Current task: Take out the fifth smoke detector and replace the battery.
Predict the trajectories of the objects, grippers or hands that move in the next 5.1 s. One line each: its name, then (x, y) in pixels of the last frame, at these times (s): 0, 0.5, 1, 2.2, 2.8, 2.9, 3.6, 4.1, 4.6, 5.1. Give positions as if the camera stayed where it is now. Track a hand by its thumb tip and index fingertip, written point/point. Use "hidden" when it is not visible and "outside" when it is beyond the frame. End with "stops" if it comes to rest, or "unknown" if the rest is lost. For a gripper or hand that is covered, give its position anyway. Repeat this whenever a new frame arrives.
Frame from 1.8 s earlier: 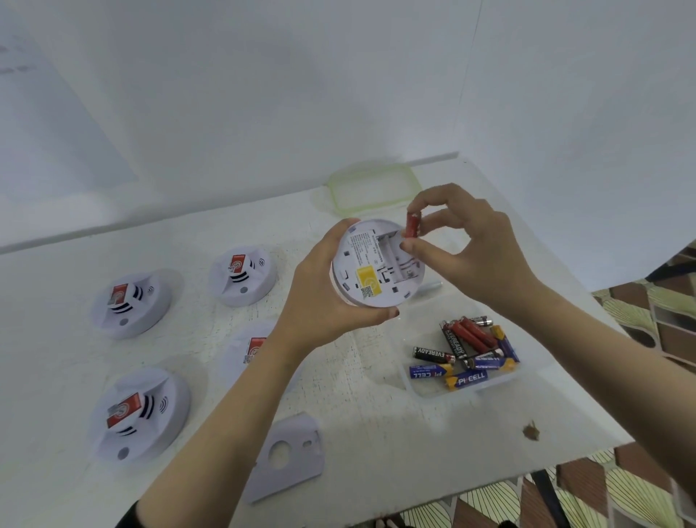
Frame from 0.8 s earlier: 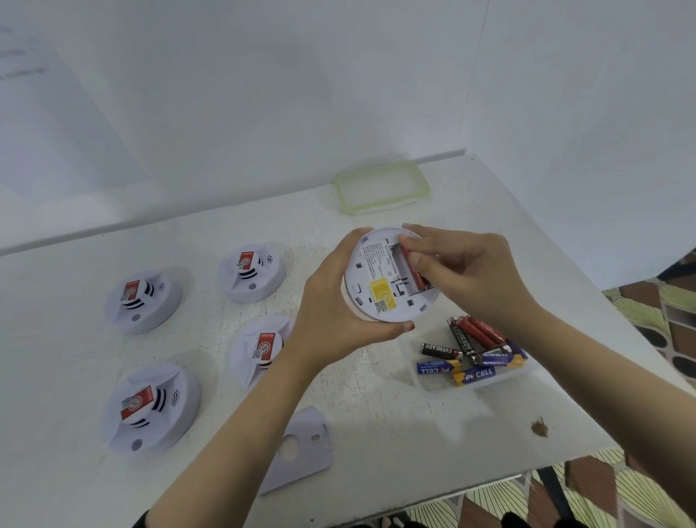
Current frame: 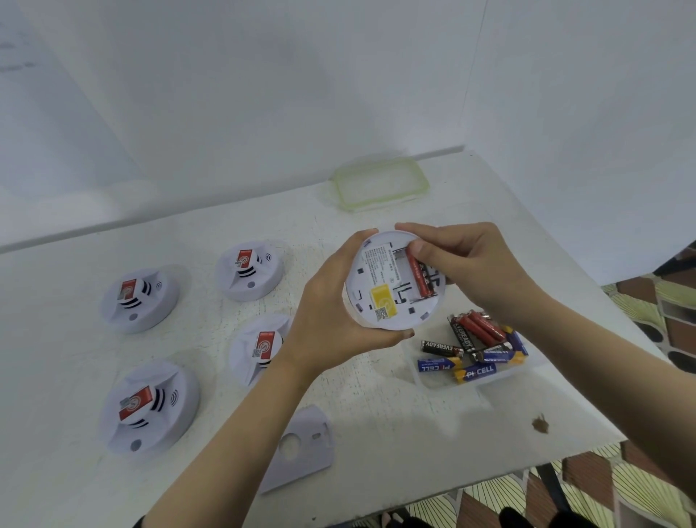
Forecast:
white round smoke detector: (394, 280) (359, 261) (354, 263) (370, 306) (363, 319) (363, 322) (337, 357) (293, 387) (209, 483) outside
red battery: (419, 273) (380, 251) (374, 254) hidden hidden hidden (365, 339) (318, 367) (233, 466) outside
black Eveready battery: (434, 282) (434, 282) (424, 263) (385, 311) (392, 323) (388, 323) (351, 360) (293, 395) (199, 501) outside
left hand: (410, 322)/(379, 238) (380, 305)/(347, 224) (374, 309)/(342, 230) (393, 356)/(358, 269) (388, 368)/(354, 286) (391, 370)/(353, 286) (373, 409)/(324, 311) (327, 446)/(271, 336) outside/(183, 430) outside/(175, 488)
right hand: (412, 242)/(398, 217) (429, 272)/(421, 264) (433, 261)/(424, 259) (396, 312)/(376, 296) (385, 315)/(375, 302) (387, 309)/(368, 288) (371, 361)/(353, 323) (322, 404)/(307, 320) (247, 495)/(230, 412) outside/(217, 470)

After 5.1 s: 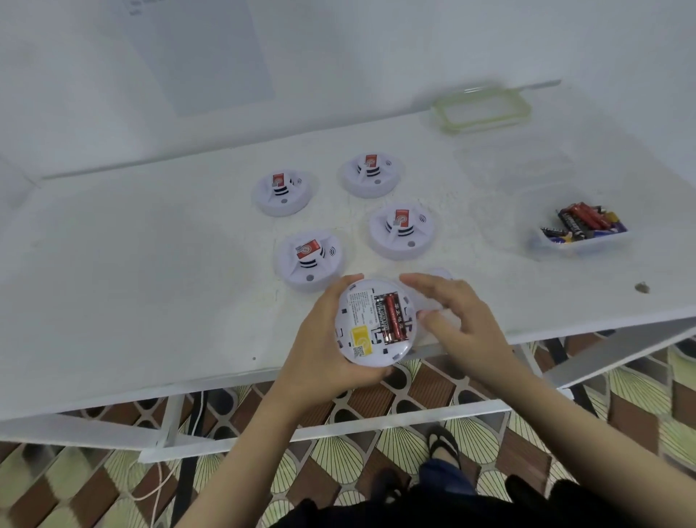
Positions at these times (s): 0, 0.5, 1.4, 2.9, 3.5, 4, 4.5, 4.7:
white round smoke detector: (376, 321) (365, 320) (362, 317) (361, 317) (355, 311) (378, 309) stops
white mounting plate: (435, 281) (428, 291) (365, 317) (365, 314) (365, 304) (399, 307) hidden hidden
left hand: (392, 366)/(368, 283) (382, 371)/(359, 284) (376, 361)/(351, 279) (378, 356)/(354, 283) (384, 348)/(338, 266) (402, 354)/(354, 264) (398, 348)/(347, 268) (394, 357)/(350, 273)
right hand: (418, 313)/(400, 272) (418, 307)/(430, 264) (367, 338)/(358, 287) (358, 339)/(374, 287) (352, 314)/(363, 274) (378, 316)/(379, 254) (390, 315)/(388, 269) (379, 338)/(385, 269)

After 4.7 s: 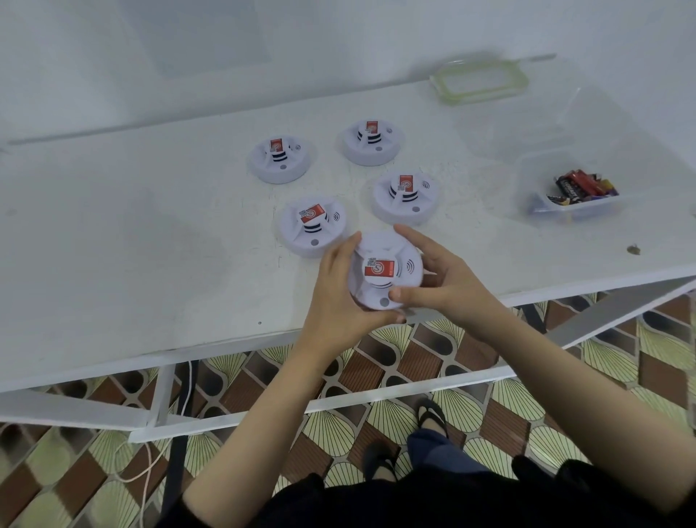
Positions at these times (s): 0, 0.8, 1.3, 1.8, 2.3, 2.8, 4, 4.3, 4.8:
right hand: (389, 296)/(394, 230) (387, 304)/(386, 236) (387, 304)/(387, 236) (385, 304)/(386, 237) (399, 277)/(391, 233) (397, 278)/(389, 233) (403, 275)/(389, 231) stops

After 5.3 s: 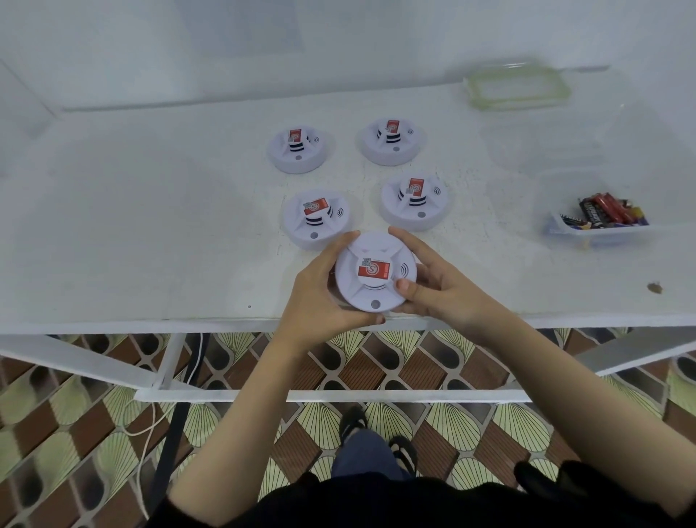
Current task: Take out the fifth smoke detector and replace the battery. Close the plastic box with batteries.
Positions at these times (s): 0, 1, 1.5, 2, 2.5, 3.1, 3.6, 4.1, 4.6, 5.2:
white round smoke detector: (375, 271) (351, 252) (241, 164) (227, 170) (218, 169) stops
clear lid with green rim: (518, 86) (518, 86) (518, 86) (518, 86) (518, 86) (517, 96) (538, 45) (563, 150) (561, 153) (532, 129)
left hand: (386, 315)/(360, 236) (361, 300)/(330, 219) (240, 181)/(223, 125) (219, 182)/(216, 149) (326, 75)/(325, 54) (488, 108)/(491, 99) outside (541, 115)/(533, 111) (537, 123)/(529, 135) (517, 96)/(490, 107)
right hand: (392, 283)/(388, 231) (361, 283)/(349, 202) (244, 174)/(243, 128) (228, 169)/(228, 131) (378, 78)/(376, 74) (570, 101)/(560, 91) (634, 7)/outside (644, 94)/(636, 98) (639, 97)/(634, 107) (611, 90)/(611, 81)

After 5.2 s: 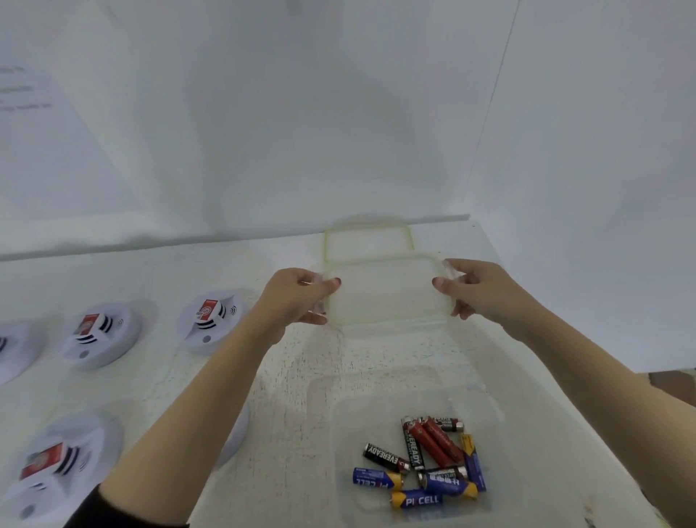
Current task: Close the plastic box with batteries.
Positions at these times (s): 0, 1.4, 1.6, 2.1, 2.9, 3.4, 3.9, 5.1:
clear lid with green rim: (388, 290) (377, 295) (375, 296) (371, 297) (374, 295) (368, 293) (368, 291) (387, 298)
empty clear plastic box: (391, 308) (377, 309) (374, 311) (371, 311) (374, 309) (368, 308) (368, 305) (384, 308)
left hand: (337, 281)/(322, 283) (362, 318)/(371, 274) (393, 362)/(375, 275) (362, 348)/(377, 280) (367, 330)/(364, 280) (373, 345)/(366, 275) (380, 339)/(359, 292) (310, 251)/(311, 241)
right hand: (433, 278)/(443, 257) (410, 341)/(390, 290) (392, 348)/(392, 302) (402, 313)/(390, 288) (397, 324)/(389, 287) (396, 335)/(389, 297) (398, 331)/(392, 305) (437, 243)/(425, 238)

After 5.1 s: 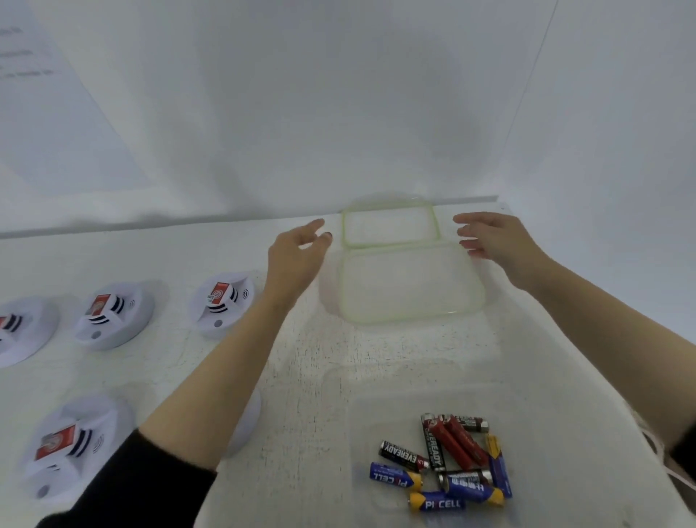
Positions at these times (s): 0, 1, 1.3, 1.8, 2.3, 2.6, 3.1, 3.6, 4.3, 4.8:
clear lid with green rim: (389, 223) (433, 241) (454, 366) (453, 461) (451, 469) (449, 472) (442, 493) (446, 505) (438, 461) (434, 472)
clear plastic box with batteries: (440, 452) (440, 452) (440, 452) (440, 452) (442, 455) (441, 454) (434, 470) (437, 478) (430, 445) (426, 452)
left hand: (326, 233)/(327, 223) (331, 236)/(345, 231) (358, 394)/(363, 368) (360, 477)/(372, 466) outside/(414, 445) (402, 526)/(419, 442) outside/(426, 520) outside/(420, 519) outside/(412, 468) (363, 501)/(399, 444)
right hand: (465, 227)/(452, 220) (531, 211)/(515, 210) (544, 356)/(525, 339) (537, 452)/(526, 435) outside/(496, 451) outside/(490, 469) outside outside outside/(489, 486) outside/(483, 497)

